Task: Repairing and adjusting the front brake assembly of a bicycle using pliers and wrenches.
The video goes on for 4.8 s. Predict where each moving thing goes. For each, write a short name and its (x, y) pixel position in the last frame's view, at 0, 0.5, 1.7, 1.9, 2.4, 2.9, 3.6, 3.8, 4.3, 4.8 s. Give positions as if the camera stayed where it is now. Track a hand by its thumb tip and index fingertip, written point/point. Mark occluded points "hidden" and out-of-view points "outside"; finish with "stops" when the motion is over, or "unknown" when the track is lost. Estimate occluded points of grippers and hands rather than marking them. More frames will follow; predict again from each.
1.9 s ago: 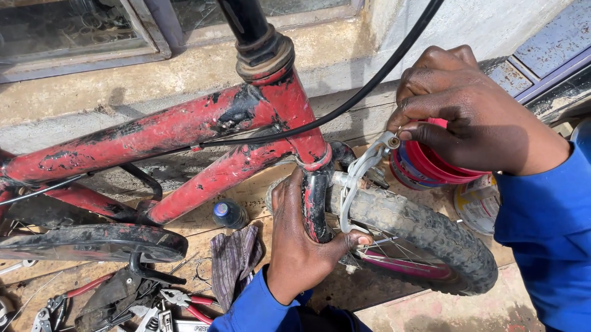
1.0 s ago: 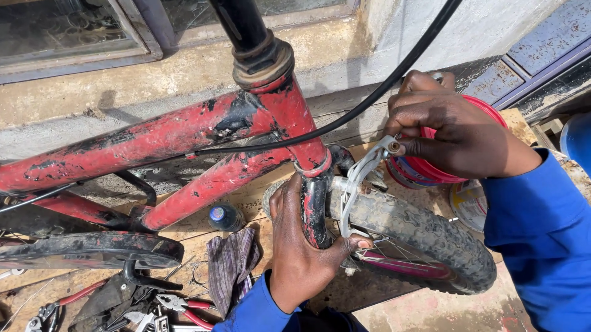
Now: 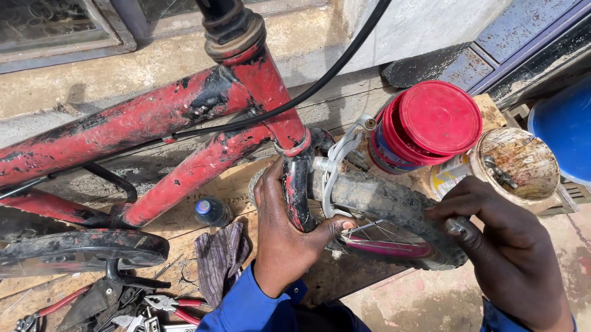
small silver wrench: (454, 227) (467, 228) (480, 162) (468, 173) (402, 207) (373, 214) (360, 228) (344, 251) (321, 264) (259, 281)
bicycle front wheel with pink rim: (369, 217) (372, 217) (361, 185) (356, 185) (345, 187) stops
left hand: (358, 226)/(293, 156) (361, 236)/(299, 154) (373, 224)/(298, 173) (370, 222)/(299, 174) (345, 234)/(303, 214) (346, 253)/(337, 252) (347, 274)/(341, 264) (351, 283)/(347, 267) (334, 287)/(332, 291) (254, 304)/(256, 310)
right hand: (448, 228)/(431, 217) (448, 216)/(442, 209) (456, 150)/(442, 151) (450, 163)/(436, 163) (398, 226)/(391, 209) (377, 244)/(366, 225) (367, 273)/(354, 249) (358, 294)/(342, 270) (341, 299)/(330, 287) (272, 312)/(263, 303)

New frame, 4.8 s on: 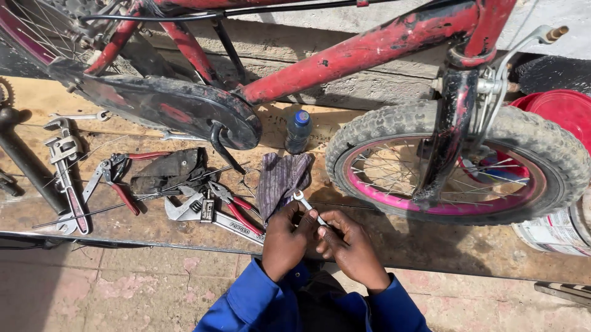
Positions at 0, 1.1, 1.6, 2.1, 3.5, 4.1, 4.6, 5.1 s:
small silver wrench: (310, 208) (269, 184) (267, 183) (258, 185) stops
red-handled combination pliers: (233, 203) (244, 196) (241, 191) (233, 187) (337, 209) (328, 198) (333, 208) (333, 208)
left hand: (314, 214)/(313, 221) (240, 204)/(223, 189) (240, 198)/(223, 188) (217, 200)/(207, 190) (247, 196)/(250, 184) (211, 190)/(205, 184) (128, 192)/(122, 201) (111, 200)/(108, 204)
right hand: (321, 232)/(316, 222) (260, 207)/(264, 195) (264, 212)/(266, 203) (272, 212)/(268, 202) (327, 217)/(321, 216) (294, 206)/(302, 196) (193, 197)/(188, 191) (200, 213)/(197, 211)

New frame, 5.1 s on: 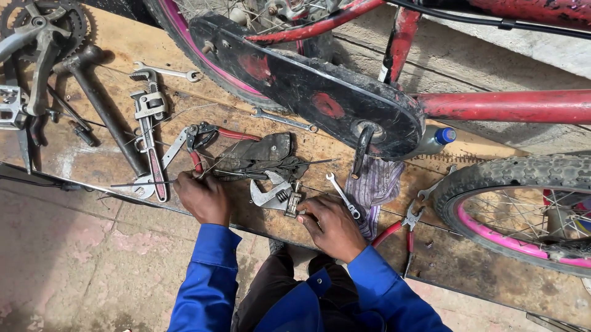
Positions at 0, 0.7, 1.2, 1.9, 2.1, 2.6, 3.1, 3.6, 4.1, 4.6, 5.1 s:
red-handled cable cutters: (205, 140) (266, 138) (427, 236) (563, 330) (547, 331) (510, 301) (497, 293) (484, 271) (441, 244) (438, 243) (427, 237)
coiled thin brake wire: (207, 172) (214, 196) (354, 254) (420, 255) (424, 245) (417, 216) (396, 223) (414, 207) (434, 220) (437, 219) (423, 213)
dirty black rag: (259, 157) (265, 176) (270, 175) stops
left hand: (201, 173)/(197, 178) (204, 182)/(211, 207) (359, 246)/(347, 260) (431, 251)/(411, 263) (438, 242)/(416, 255) (426, 222)/(414, 225) (414, 237)/(441, 221) (428, 221)/(436, 218) (430, 219)/(445, 218) (436, 222)/(439, 218) (415, 217)/(425, 215)
right hand: (306, 215)/(301, 211) (371, 215)/(346, 204) (444, 282)/(420, 214) (514, 317)/(543, 290) (496, 311)/(516, 290) (462, 271)/(488, 264) (445, 263)/(476, 262) (443, 252)/(479, 240) (407, 238)/(429, 216) (403, 235)/(408, 226) (399, 234)/(404, 227)

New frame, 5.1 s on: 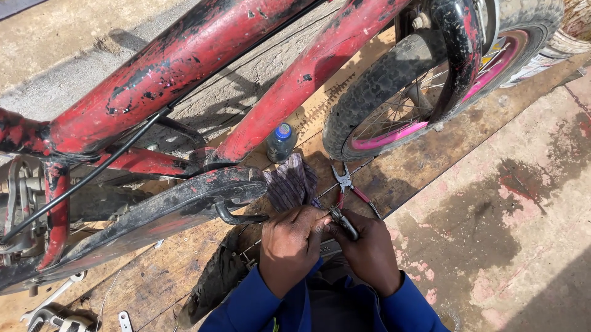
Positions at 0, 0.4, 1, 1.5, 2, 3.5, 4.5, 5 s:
red-handled cable cutters: (344, 224) (330, 222) (333, 207) (305, 213) (297, 206) stops
coiled thin brake wire: (321, 218) (309, 217) (306, 221) (301, 225) (305, 235) (299, 230) (322, 215) (327, 211)
left hand: (320, 226)/(323, 219) (312, 220)/(313, 218) (306, 228)/(309, 222) (306, 234)/(307, 223) (304, 244)/(305, 226) (301, 240)/(301, 226) (308, 214)/(311, 208) (309, 214)/(313, 202)
right hand: (330, 232)/(329, 221) (321, 231)/(325, 219) (321, 216)/(329, 207) (310, 224)/(309, 190) (319, 242)/(313, 234) (310, 224)/(297, 204) (353, 191)/(323, 203) (351, 200)/(328, 195)

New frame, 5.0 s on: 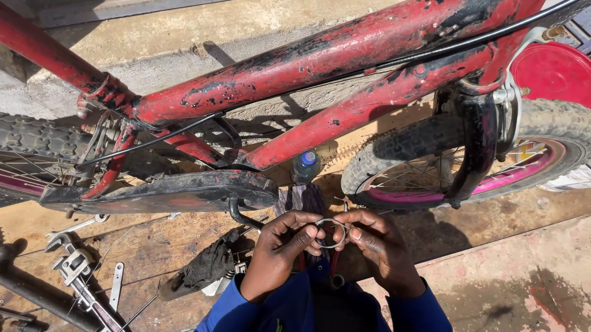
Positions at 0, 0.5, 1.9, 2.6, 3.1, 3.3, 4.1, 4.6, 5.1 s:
coiled thin brake wire: (330, 233) (331, 239) (342, 243) (341, 245) (342, 254) (343, 237) (338, 236) (342, 258) (330, 247)
left hand: (312, 229)/(320, 221) (325, 233)/(328, 227) (327, 238)/(336, 237) (337, 250)/(334, 252) (335, 259)/(336, 260) (338, 248)/(337, 247) (334, 241)/(335, 234) (338, 257)/(336, 257) (324, 255)/(325, 250)
right hand: (354, 231)/(336, 220) (356, 232)/(337, 223) (358, 232)/(346, 224) (361, 231)/(349, 229) (355, 244)/(344, 237) (366, 231)/(349, 222) (357, 231)/(345, 230) (357, 248)/(351, 232) (345, 262)/(338, 240)

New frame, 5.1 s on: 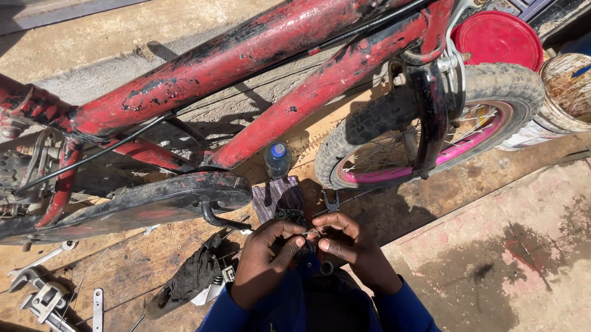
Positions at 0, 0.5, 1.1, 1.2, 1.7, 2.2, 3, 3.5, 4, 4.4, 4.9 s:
red-handled combination pliers: (331, 204) (331, 204) (331, 204) (331, 204) (331, 216) (332, 206) (355, 218) (365, 230) (399, 246) (487, 217) (565, 83)
coiled thin brake wire: (309, 234) (296, 246) (263, 263) (269, 265) (225, 245) (237, 235) stops
left hand: (302, 242)/(302, 237) (290, 259)/(292, 245) (255, 270)/(258, 256) (261, 270)/(267, 256) (224, 257)/(217, 252) (299, 267)/(300, 259) (301, 263)/(304, 246) (335, 258)/(336, 233) (407, 268)/(405, 260) (486, 242)/(490, 233) (484, 146)/(468, 129)
right hand: (323, 246)/(315, 226) (318, 257)/(313, 243) (298, 266)/(296, 255) (290, 270)/(286, 258) (334, 245)/(339, 231) (344, 231)/(353, 217) (364, 249)/(365, 252) (367, 275)/(369, 268) (399, 306)/(396, 259) (482, 259)/(482, 238) (555, 127)/(575, 107)

